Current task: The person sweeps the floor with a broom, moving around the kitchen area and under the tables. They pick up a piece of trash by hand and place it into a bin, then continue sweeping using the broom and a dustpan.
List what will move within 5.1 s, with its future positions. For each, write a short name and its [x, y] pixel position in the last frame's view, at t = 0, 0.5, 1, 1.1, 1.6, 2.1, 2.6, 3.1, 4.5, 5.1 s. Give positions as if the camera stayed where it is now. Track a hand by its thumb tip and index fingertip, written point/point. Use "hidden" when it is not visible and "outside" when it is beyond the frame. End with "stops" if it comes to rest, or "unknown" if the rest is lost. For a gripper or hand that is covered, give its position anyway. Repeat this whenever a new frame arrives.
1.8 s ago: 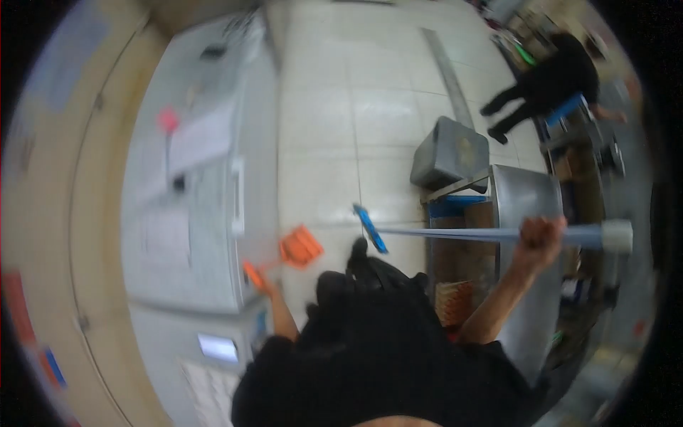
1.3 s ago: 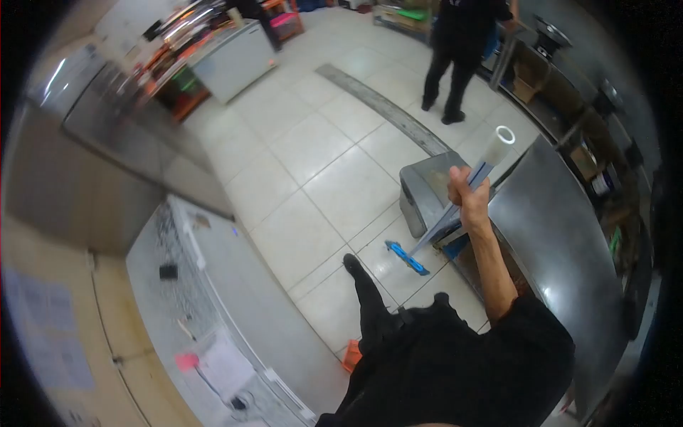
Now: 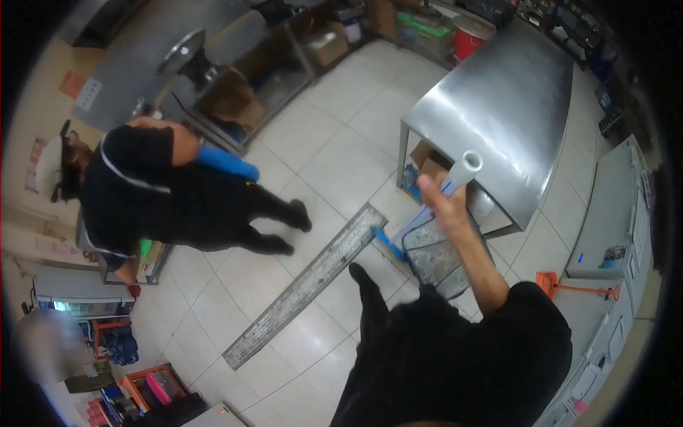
blue long-handled broom: [420, 218] [331, 44] [382, 29] [383, 20] outside [392, 6] [387, 29] [383, 24] [350, 43] [366, 32]
left hand: [348, 366]/[350, 368] [324, 144]/[324, 138] [387, 57]/[390, 53] [390, 48]/[392, 47] [395, 12]/[393, 11] [387, 19]/[390, 21] [387, 36]/[387, 37] [383, 33]/[383, 33] [348, 50]/[348, 50] [362, 49]/[364, 48]
right hand: [420, 176]/[435, 195] [352, 26]/[360, 40] outside/[386, 1] outside outside outside [381, 21]/[381, 24] [378, 14]/[378, 16] [338, 27]/[337, 30] [360, 20]/[356, 20]

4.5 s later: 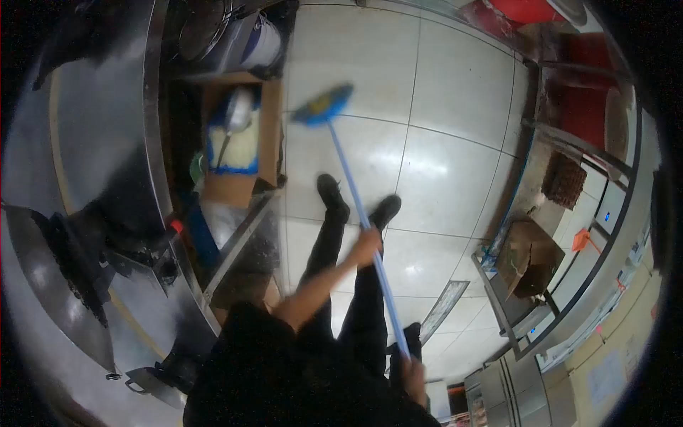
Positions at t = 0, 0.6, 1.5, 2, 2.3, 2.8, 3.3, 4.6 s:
blue long-handled broom: [365, 226] [426, 225] [488, 172] [507, 258] [486, 187] [557, 304] [509, 334] [496, 400]
thin scrap of trash: hidden hidden hidden [360, 198] [360, 198] [345, 249] [405, 301] [489, 371]
left hand: [375, 245]/[374, 245] [398, 213]/[401, 205] [449, 169]/[452, 167] [481, 287]/[482, 285] [493, 176]/[499, 175] [583, 301]/[576, 293] [538, 339]/[529, 333] [501, 396]/[495, 397]
right hand: [406, 355]/[406, 357] [475, 353]/[461, 349] [522, 316]/[513, 315] outside/[499, 422] [455, 334]/[449, 320] [403, 321]/[391, 315] [435, 367]/[433, 366] [511, 389]/[510, 389]

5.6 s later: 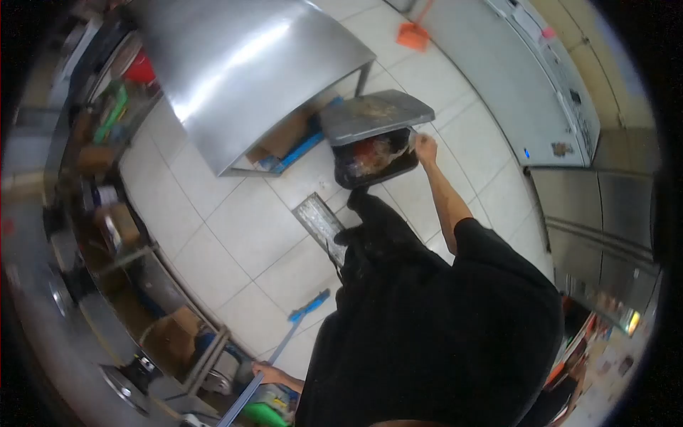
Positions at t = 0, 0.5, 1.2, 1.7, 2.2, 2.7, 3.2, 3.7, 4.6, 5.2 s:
blue long-handled broom: [267, 365] [224, 374] [130, 267] [110, 223] [127, 223] [126, 238] [174, 316] [101, 244] [100, 181] [118, 233]
left hand: [250, 360]/[261, 362] [223, 352]/[231, 354] [148, 262]/[149, 257] [123, 223]/[123, 221] [138, 232]/[138, 231] [139, 247]/[139, 247] [188, 327]/[189, 326] [118, 234]/[119, 232] [111, 190]/[112, 187] [148, 248]/[150, 247]
right hand: [417, 134]/[419, 135] [323, 247]/[322, 244] [119, 275]/[120, 263] [113, 253]/[118, 250] [125, 252]/[126, 251] [123, 280]/[126, 279] [171, 367]/[176, 366] [95, 277]/[99, 277] [67, 206]/[70, 206] [74, 237]/[77, 240]

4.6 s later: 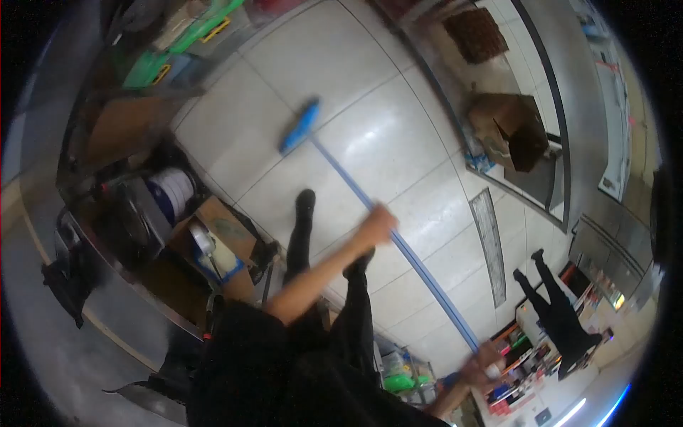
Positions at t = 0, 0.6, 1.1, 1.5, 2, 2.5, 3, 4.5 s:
blue long-handled broom: [382, 222] [459, 310] [413, 119] [454, 145] [423, 57] [500, 209] [534, 156] [513, 60]
left hand: [386, 231]/[388, 226] [443, 298]/[443, 295] [380, 118]/[384, 116] [436, 168]/[437, 164] [390, 68]/[394, 66] [479, 216]/[479, 213] [492, 147]/[495, 146] [450, 49]/[453, 48]
right hand: [507, 361]/[488, 355] [501, 377]/[489, 376] [512, 234]/[496, 237] [562, 254]/[551, 256] [527, 148]/[515, 147] [561, 321]/[557, 313] [567, 283]/[558, 281] [580, 208]/[574, 203]

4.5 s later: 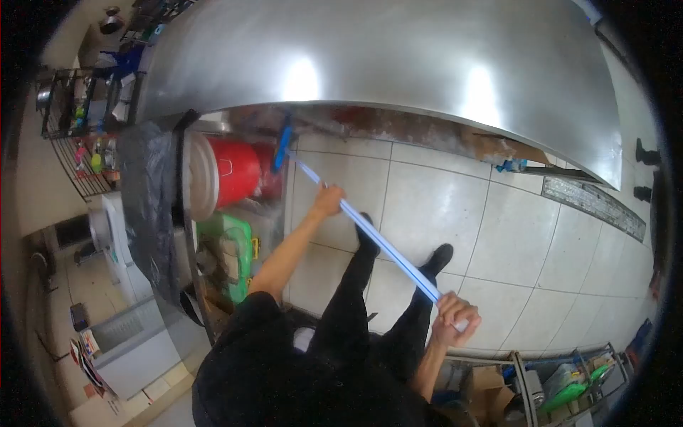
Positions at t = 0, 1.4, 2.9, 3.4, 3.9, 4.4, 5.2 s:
blue long-handled broom: [347, 208] [400, 231] [560, 291] [402, 262] [458, 298] [434, 309] [528, 346]
left hand: [343, 204]/[344, 199] [405, 232]/[406, 230] [555, 294]/[554, 291] [403, 257]/[405, 253] [471, 291]/[471, 289] [430, 294]/[430, 292] [526, 344]/[524, 341]
right hand: [483, 315]/[459, 322] [499, 359]/[483, 361] [611, 371]/[610, 369] [500, 333]/[489, 333] [501, 399]/[486, 399] [506, 385]/[492, 383] [575, 408]/[570, 400]

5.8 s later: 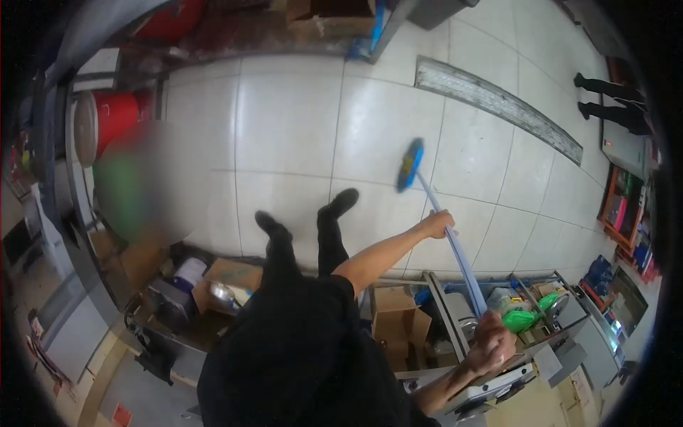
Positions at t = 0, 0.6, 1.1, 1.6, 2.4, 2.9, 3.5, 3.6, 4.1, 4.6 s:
blue long-handled broom: [449, 234] [393, 109] [540, 144] [555, 190] [551, 188] [575, 240] [453, 185] [500, 194] [302, 220] [446, 256]
left hand: [452, 232]/[444, 230] [381, 128]/[382, 122] [526, 167]/[526, 162] [533, 199]/[534, 194] [516, 189]/[520, 184] [553, 242]/[553, 243] [436, 147]/[449, 147] [426, 98]/[441, 99] [305, 81]/[309, 82] [283, 51]/[282, 54]
right hand: [511, 354]/[493, 344] [513, 174]/[497, 182] [643, 249]/[632, 248] [614, 246]/[608, 249] [602, 246]/[596, 249] [589, 346]/[583, 339] [397, 235]/[393, 229] [456, 200]/[455, 203] [183, 223]/[193, 226] [394, 254]/[392, 249]

